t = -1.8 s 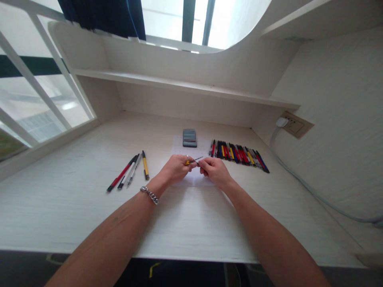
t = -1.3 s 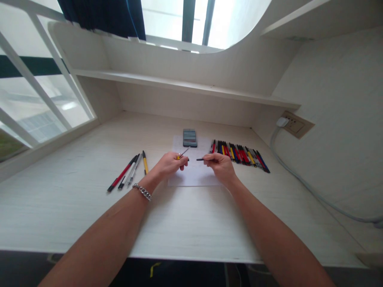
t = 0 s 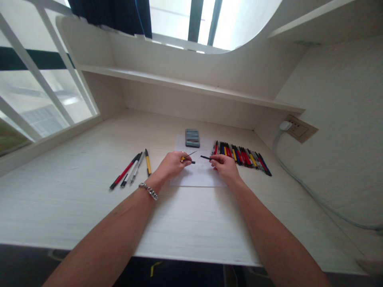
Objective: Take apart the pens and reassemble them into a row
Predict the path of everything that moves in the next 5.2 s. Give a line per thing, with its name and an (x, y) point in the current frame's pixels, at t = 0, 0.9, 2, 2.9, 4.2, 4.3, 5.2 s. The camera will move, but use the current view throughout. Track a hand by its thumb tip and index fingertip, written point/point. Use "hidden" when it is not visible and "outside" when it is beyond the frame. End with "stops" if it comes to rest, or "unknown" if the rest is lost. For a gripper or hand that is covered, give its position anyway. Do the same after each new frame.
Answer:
black pen tip section: (206, 158) (204, 156) (201, 152) (199, 155) (199, 148) stops
short black grip sleeve: (193, 162) (190, 157) (191, 155) (198, 158) stops
thin ink refill: (191, 154) (190, 153) (194, 157) (189, 157) (189, 161) (190, 161) (195, 164)
right hand: (210, 160)/(209, 158) (210, 157)/(207, 155) (201, 159)/(201, 152) (201, 157)/(199, 158) (207, 159)/(204, 157) (204, 158)/(202, 157) (203, 163)/(200, 164)

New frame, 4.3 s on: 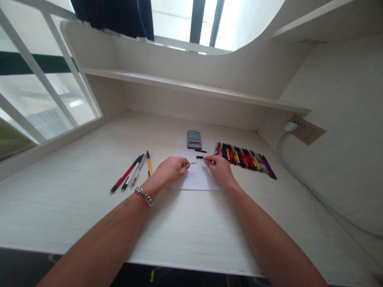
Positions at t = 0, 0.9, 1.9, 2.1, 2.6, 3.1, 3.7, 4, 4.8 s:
yellow pen barrel: hidden hidden (187, 161) (191, 162) (195, 171) (191, 166) (194, 168) (198, 168) (200, 174)
thin ink refill: (192, 163) (198, 166) (203, 165) (202, 166) (200, 166) (199, 166) (199, 165) (200, 165) (203, 165)
left hand: (189, 165)/(189, 167) (193, 170)/(194, 171) (189, 164)/(190, 161) (193, 164)/(195, 162) (197, 171)/(197, 172) (189, 167)/(193, 166) (193, 170)/(197, 169) (195, 170)/(198, 168) (181, 160)/(182, 158)
right hand: (207, 161)/(204, 159) (205, 165)/(202, 166) (213, 162)/(210, 163) (207, 160)/(204, 162) (198, 165)/(196, 172) (202, 170)/(201, 167) (202, 167)/(199, 164) (207, 169)/(204, 168) (225, 164)/(220, 164)

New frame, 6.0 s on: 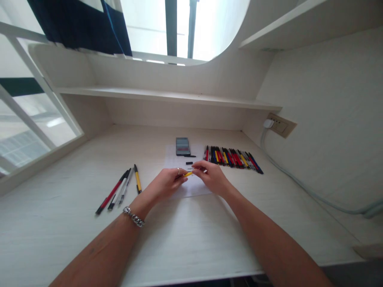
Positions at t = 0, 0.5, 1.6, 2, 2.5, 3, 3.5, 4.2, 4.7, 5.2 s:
yellow pen barrel: (186, 175) (182, 168) (184, 175) (181, 165) (178, 164) (178, 164) (181, 173) (178, 169) stops
thin ink refill: (191, 171) (188, 172) (190, 171) (191, 171) (192, 170) (194, 163) (191, 170) (186, 163) (187, 164) (187, 167)
small metal spring: (191, 169) (191, 169) (191, 169) (191, 169) (191, 169) (191, 169) (191, 169) (191, 169) (198, 163) (198, 163)
left hand: (187, 178)/(189, 178) (184, 174)/(183, 174) (184, 179)/(187, 178) (183, 170)/(183, 170) (180, 170)/(179, 171) (178, 171)/(180, 167) (180, 178)/(184, 174) (178, 173)/(181, 172) (180, 173)/(181, 170) (181, 174)/(183, 174)
right hand: (194, 170)/(192, 168) (192, 174)/(192, 174) (192, 172)/(190, 171) (199, 170)/(196, 168) (200, 171)/(199, 173) (203, 164)/(199, 164) (199, 167)/(194, 169) (195, 166)/(195, 165) (199, 163)/(198, 164) (203, 163)/(199, 163)

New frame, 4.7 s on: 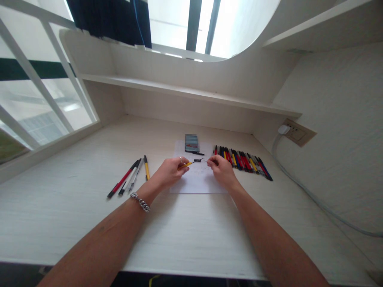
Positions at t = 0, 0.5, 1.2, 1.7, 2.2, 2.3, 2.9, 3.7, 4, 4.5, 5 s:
yellow pen barrel: (187, 164) (188, 166) (190, 170) (185, 165) (184, 163) (185, 163) (185, 167) (180, 161) (183, 163) stops
black pen tip section: (198, 153) (198, 153) (198, 153) (198, 153) (198, 153) (198, 153) (198, 153) (197, 154) (205, 164) (203, 165) (202, 167)
short black grip sleeve: (197, 160) (197, 160) (197, 160) (197, 160) (201, 161) (202, 162) (193, 168) (188, 163) (192, 165) (194, 165) (195, 167)
thin ink refill: (197, 161) (197, 164) (198, 168) (192, 162) (194, 160) (194, 158) (196, 161) (189, 155) (191, 157) (192, 157) (195, 159)
left hand: (189, 168)/(190, 166) (190, 170)/(191, 170) (193, 174)/(194, 173) (188, 167)/(188, 169) (186, 166)/(188, 166) (187, 166)/(188, 167) (192, 169)/(191, 171) (187, 164)/(186, 166) (190, 166)/(188, 168) (191, 167)/(187, 171) (192, 168)/(189, 173)
right hand: (208, 162)/(207, 162) (213, 162)/(209, 161) (204, 169)/(201, 163) (201, 162)/(199, 159) (203, 163)/(201, 161) (204, 165)/(203, 163) (195, 169)/(195, 167) (202, 155)/(201, 155) (211, 165)/(207, 163) (208, 168)/(204, 165) (207, 169)/(202, 167)

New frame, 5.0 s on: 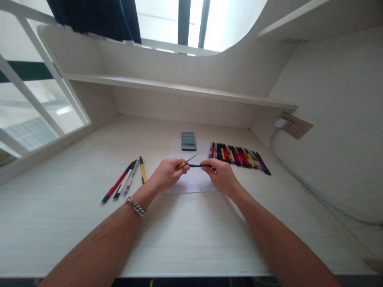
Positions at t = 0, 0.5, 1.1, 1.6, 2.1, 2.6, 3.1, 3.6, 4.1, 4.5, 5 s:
left hand: (189, 167)/(187, 172) (188, 170)/(186, 174) (188, 172)/(189, 175) (190, 170)/(193, 169) (192, 172)/(193, 170) (192, 173)/(193, 171) (192, 166)/(193, 166) (193, 167)/(192, 165) (193, 171)/(194, 168) (194, 170)/(195, 169) (196, 170)/(197, 167)
right hand: (204, 167)/(199, 165) (203, 169)/(198, 167) (202, 169)/(201, 176) (205, 167)/(202, 170) (204, 167)/(202, 171) (204, 168)/(202, 171) (203, 167)/(198, 164) (202, 167)/(199, 171) (199, 169)/(198, 177) (200, 170)/(197, 173) (201, 169)/(196, 171)

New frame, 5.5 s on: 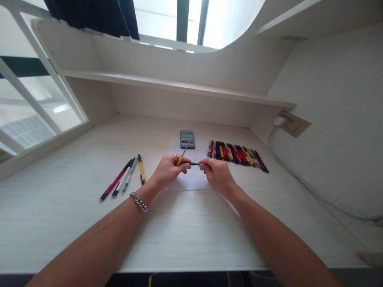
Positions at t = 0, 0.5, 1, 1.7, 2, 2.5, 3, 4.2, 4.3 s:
yellow pen barrel: (179, 161) (183, 162) (184, 162) (181, 159) (181, 159) (181, 161) (183, 164) (187, 168) (188, 169)
black pen tip section: (198, 163) (197, 167) (202, 162) (209, 155) (208, 156) (207, 157) (204, 160) (199, 166) (199, 168)
short black grip sleeve: (193, 163) (194, 166) (194, 165) (204, 154) (203, 155) (202, 158) (200, 161) (195, 167) (195, 168)
thin ink refill: (184, 151) (189, 153) (190, 153) (192, 156) (193, 156) (191, 159) (191, 162) hidden hidden
left hand: (191, 166)/(191, 163) (193, 168)/(194, 165) (195, 168)/(196, 165) (186, 162)/(188, 158) (185, 162)/(188, 159) (185, 164)/(187, 161) (187, 167)/(189, 163) (188, 169)/(193, 170) (189, 170)/(191, 172)
right hand: (202, 165)/(198, 166) (200, 167)/(197, 170) (196, 165)/(195, 168) (210, 156)/(209, 153) (209, 157)/(208, 154) (209, 159)/(207, 155) (207, 162)/(203, 159) (200, 167)/(200, 170) (200, 166)/(201, 176)

